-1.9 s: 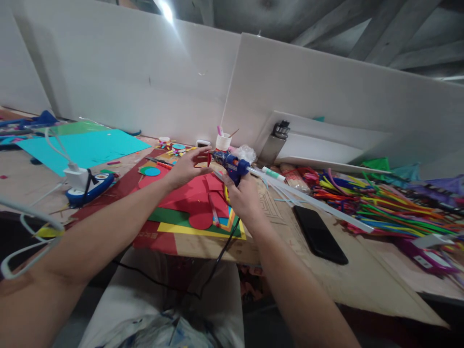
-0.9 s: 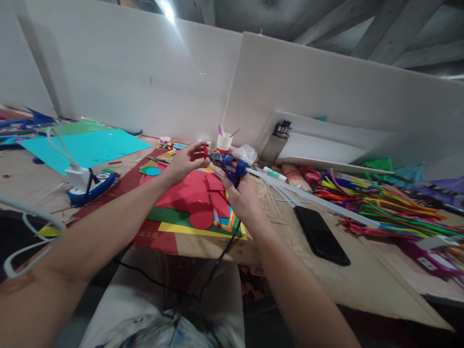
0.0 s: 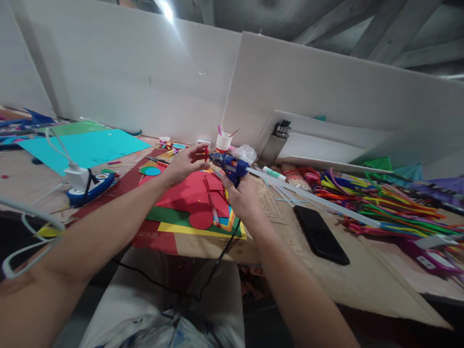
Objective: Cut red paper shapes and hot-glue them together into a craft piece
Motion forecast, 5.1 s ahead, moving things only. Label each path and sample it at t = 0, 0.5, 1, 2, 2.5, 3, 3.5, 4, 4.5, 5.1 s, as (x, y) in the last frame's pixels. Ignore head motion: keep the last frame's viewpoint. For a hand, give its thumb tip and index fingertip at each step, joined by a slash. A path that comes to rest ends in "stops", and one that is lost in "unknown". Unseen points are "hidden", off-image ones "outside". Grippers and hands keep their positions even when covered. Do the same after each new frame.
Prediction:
blue hot glue gun: (238, 163) (256, 154) (240, 163) (235, 164) (241, 162) (244, 164) stops
round red paper craft piece: (202, 155) (209, 161) (212, 166) (211, 165) (214, 169) (216, 169) stops
left hand: (211, 165)/(212, 145) (219, 176)/(218, 156) (223, 178)/(220, 162) (223, 175)/(219, 162) (225, 183)/(225, 166) (225, 179)/(225, 159) (226, 176)/(227, 160) stops

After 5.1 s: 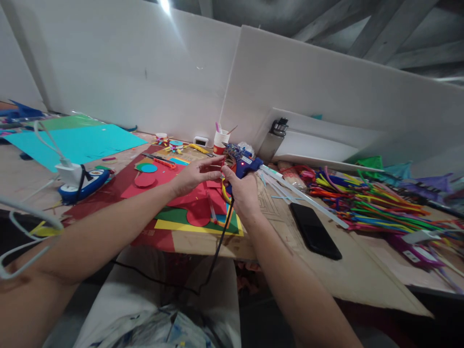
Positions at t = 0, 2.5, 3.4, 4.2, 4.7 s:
blue hot glue gun: (242, 162) (229, 164) (230, 163) (228, 165) (238, 162)
round red paper craft piece: (216, 167) (201, 152) (202, 153) (198, 149) (200, 150)
left hand: (223, 174)/(228, 158) (209, 159)/(209, 144) (211, 161)/(210, 146) (207, 156)/(205, 140) (207, 156)/(207, 143)
right hand: (222, 165)/(228, 166) (217, 171)/(220, 175) (217, 169)/(218, 164) (217, 171)/(216, 163) (229, 162)/(225, 171)

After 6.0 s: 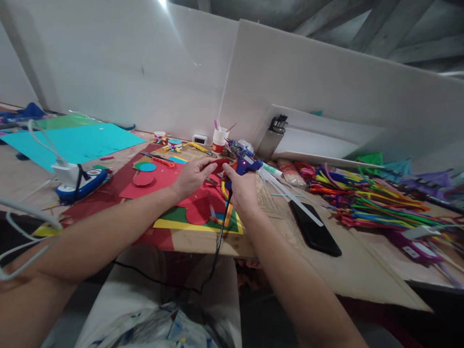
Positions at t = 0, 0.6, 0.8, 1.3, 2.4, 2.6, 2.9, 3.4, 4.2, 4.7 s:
left hand: (221, 165)/(225, 164) (219, 169)/(224, 172) (223, 171)/(228, 170) (221, 171)/(221, 158) (221, 161)/(216, 166) (221, 161)/(216, 166) (220, 161)/(214, 166) (224, 165)/(218, 168) (221, 169)/(218, 158) (219, 167)/(213, 161)

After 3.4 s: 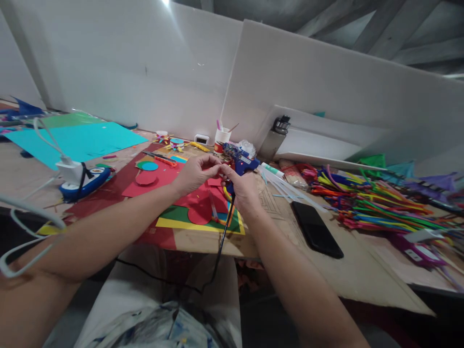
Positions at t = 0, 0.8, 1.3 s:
right hand: (221, 163)/(226, 165) (225, 168)/(229, 172) (230, 160)/(229, 170)

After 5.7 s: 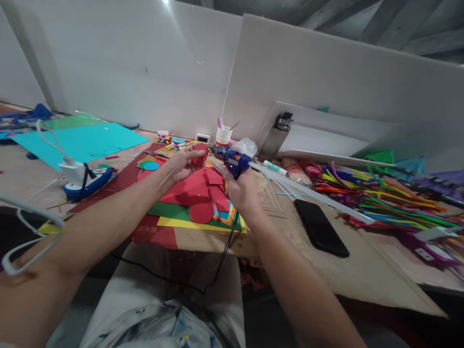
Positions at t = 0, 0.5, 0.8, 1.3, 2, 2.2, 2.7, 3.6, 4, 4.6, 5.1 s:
blue hot glue gun: (235, 160) (243, 158) (243, 159) (240, 158) (244, 158) (241, 157) (246, 159) stops
round red paper craft piece: (199, 155) (211, 163) (212, 168) (211, 169) (214, 170) (213, 169) (220, 169) (218, 166) stops
left hand: (205, 152)/(202, 145) (218, 158)/(215, 155) (226, 164)/(220, 163) (227, 164)/(221, 164) (225, 163)/(222, 164) (224, 162)/(219, 164) (231, 172)/(224, 161) (227, 167)/(224, 163) (227, 167)/(229, 161) (228, 172)/(227, 161) (227, 177)/(229, 163)

